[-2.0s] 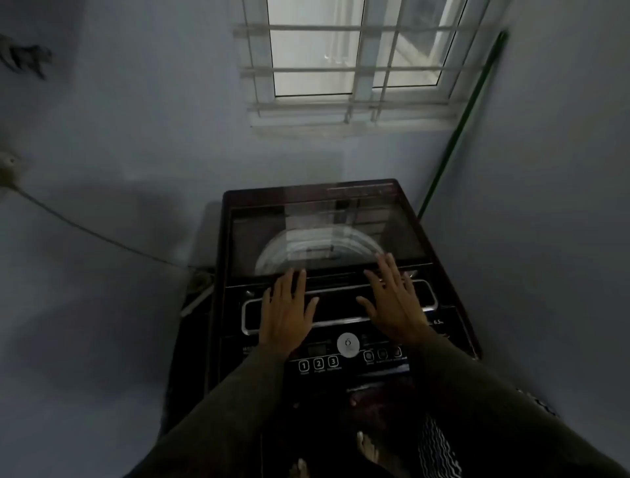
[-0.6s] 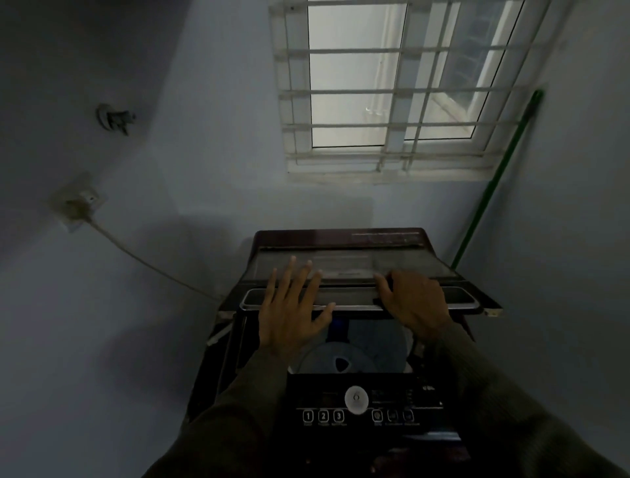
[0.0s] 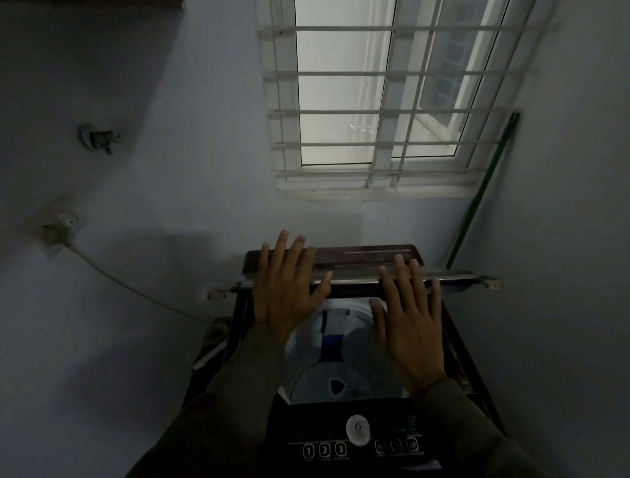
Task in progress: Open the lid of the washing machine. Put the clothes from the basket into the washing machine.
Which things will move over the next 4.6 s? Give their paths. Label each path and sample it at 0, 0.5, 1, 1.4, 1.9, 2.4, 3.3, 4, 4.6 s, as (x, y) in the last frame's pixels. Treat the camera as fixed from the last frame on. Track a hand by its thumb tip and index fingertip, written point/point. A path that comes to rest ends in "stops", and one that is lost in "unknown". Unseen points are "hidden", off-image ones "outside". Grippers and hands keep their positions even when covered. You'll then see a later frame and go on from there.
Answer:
glass washing machine lid: (349, 274) (345, 251) (342, 229) (340, 211) (337, 203) (338, 206) (329, 204) stops
left hand: (327, 268)/(306, 247) (329, 228)/(311, 199) (328, 200)/(306, 161) (329, 173)/(304, 142) (325, 172)/(303, 140) (324, 177)/(305, 152) (377, 325)/(371, 295) (510, 458)/(506, 411) outside
right hand: (377, 300)/(386, 268) (366, 246)/(383, 205) (361, 207)/(371, 158) (351, 173)/(360, 137) (339, 166)/(351, 136) (338, 180)/(356, 149) (388, 336)/(417, 307) (520, 477)/(564, 461) outside

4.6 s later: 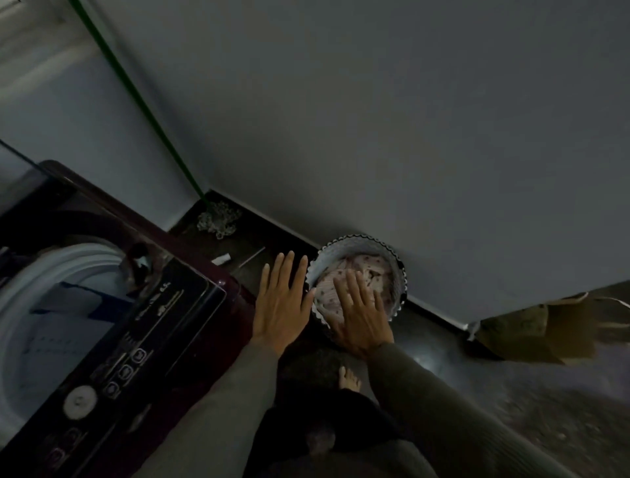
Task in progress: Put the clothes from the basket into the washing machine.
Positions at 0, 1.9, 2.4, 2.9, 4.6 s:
pink striped garment: (358, 281) hidden (352, 256) (372, 215) (88, 232)

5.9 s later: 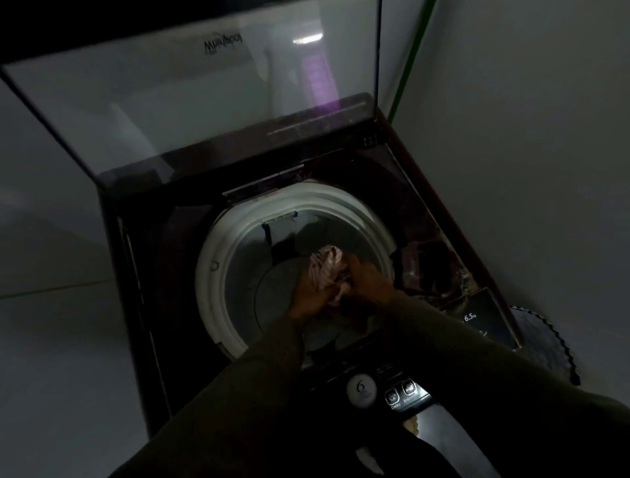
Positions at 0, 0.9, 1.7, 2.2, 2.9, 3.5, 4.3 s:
pink striped garment: (330, 273) (350, 315) hidden hidden hidden hidden hidden
olive green garment: hidden hidden hidden (511, 342) (511, 342) (500, 342) (546, 351)
left hand: (348, 286)/(323, 265) (339, 280)/(332, 246) (570, 308)/(555, 266) (600, 375)/(579, 342) (489, 341)/(484, 324) (482, 342)/(480, 335) (519, 355)/(532, 357)
right hand: (339, 288)/(348, 254) (356, 269)/(356, 242) (570, 330)/(597, 304) (564, 393)/(578, 376) (485, 362)/(501, 347) (479, 364)/(490, 349) (516, 358)/(525, 348)

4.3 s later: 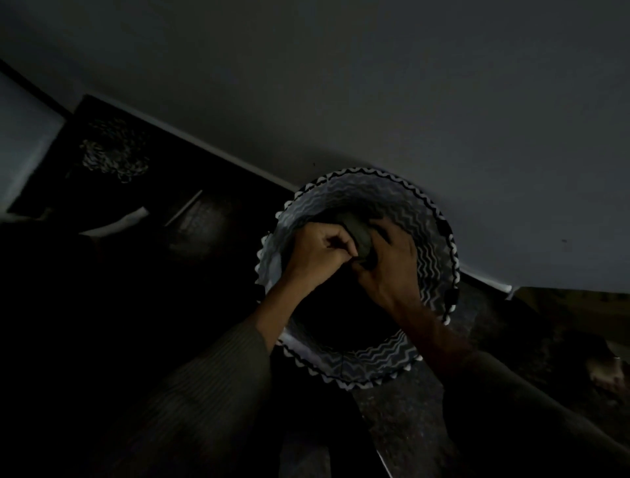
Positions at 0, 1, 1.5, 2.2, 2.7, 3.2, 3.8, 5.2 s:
olive green garment: (354, 239) (394, 255) (412, 253) (390, 291) (426, 272) hidden hidden hidden
left hand: (347, 257)/(355, 254) (331, 228)/(351, 239) (365, 215)/(385, 222) (387, 241)/(396, 237) (356, 135)/(406, 181) unknown
right hand: (349, 262)/(361, 231) (434, 256)/(427, 240) (451, 255)/(430, 250) (431, 213)/(380, 218) (357, 261)/(382, 207) unknown

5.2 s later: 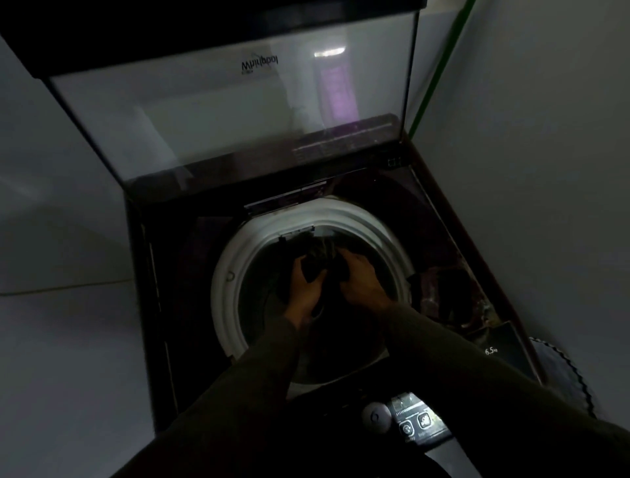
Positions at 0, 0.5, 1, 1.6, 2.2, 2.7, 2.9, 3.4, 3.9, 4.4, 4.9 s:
dark navy garment: (538, 424) (538, 424) (538, 424) (538, 424) (538, 424) (538, 424) (538, 424) (551, 394) (611, 397) outside (620, 391)
left hand: (325, 272)/(311, 258) (320, 275)/(317, 264) (361, 263)/(349, 233) (556, 310)/(549, 263) (609, 404)/(600, 368) (497, 397)/(494, 372) (490, 393)/(478, 368) (499, 386)/(490, 378) (527, 412)/(520, 375) (556, 388)/(550, 367) (533, 377)/(522, 353)
right hand: (330, 277)/(333, 252) (332, 273)/(334, 263) (362, 272)/(375, 235) (546, 320)/(567, 287) (605, 409)/(615, 388) (497, 414)/(524, 398) (483, 414)/(504, 393) (515, 413)/(511, 413) (550, 400)/(556, 389) (541, 402)/(570, 379) (547, 412)/(549, 387)

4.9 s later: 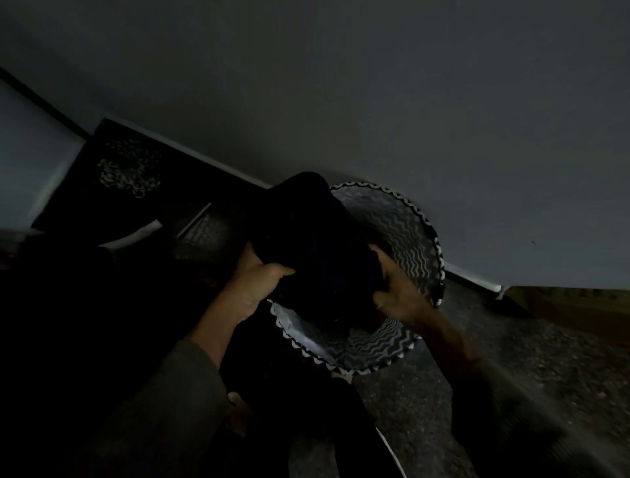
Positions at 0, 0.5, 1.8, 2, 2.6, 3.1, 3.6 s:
dark navy garment: (317, 251) (344, 264) (356, 278) (359, 269) (327, 257) hidden hidden
left hand: (304, 272)/(290, 242) (350, 261)/(302, 219) (315, 273)/(336, 271) (333, 258)/(344, 257) (245, 277)/(268, 235) unknown
right hand: (359, 292)/(357, 249) (370, 296)/(368, 258) (423, 253)/(366, 244) (405, 263)/(370, 242) (389, 253)/(326, 204) unknown

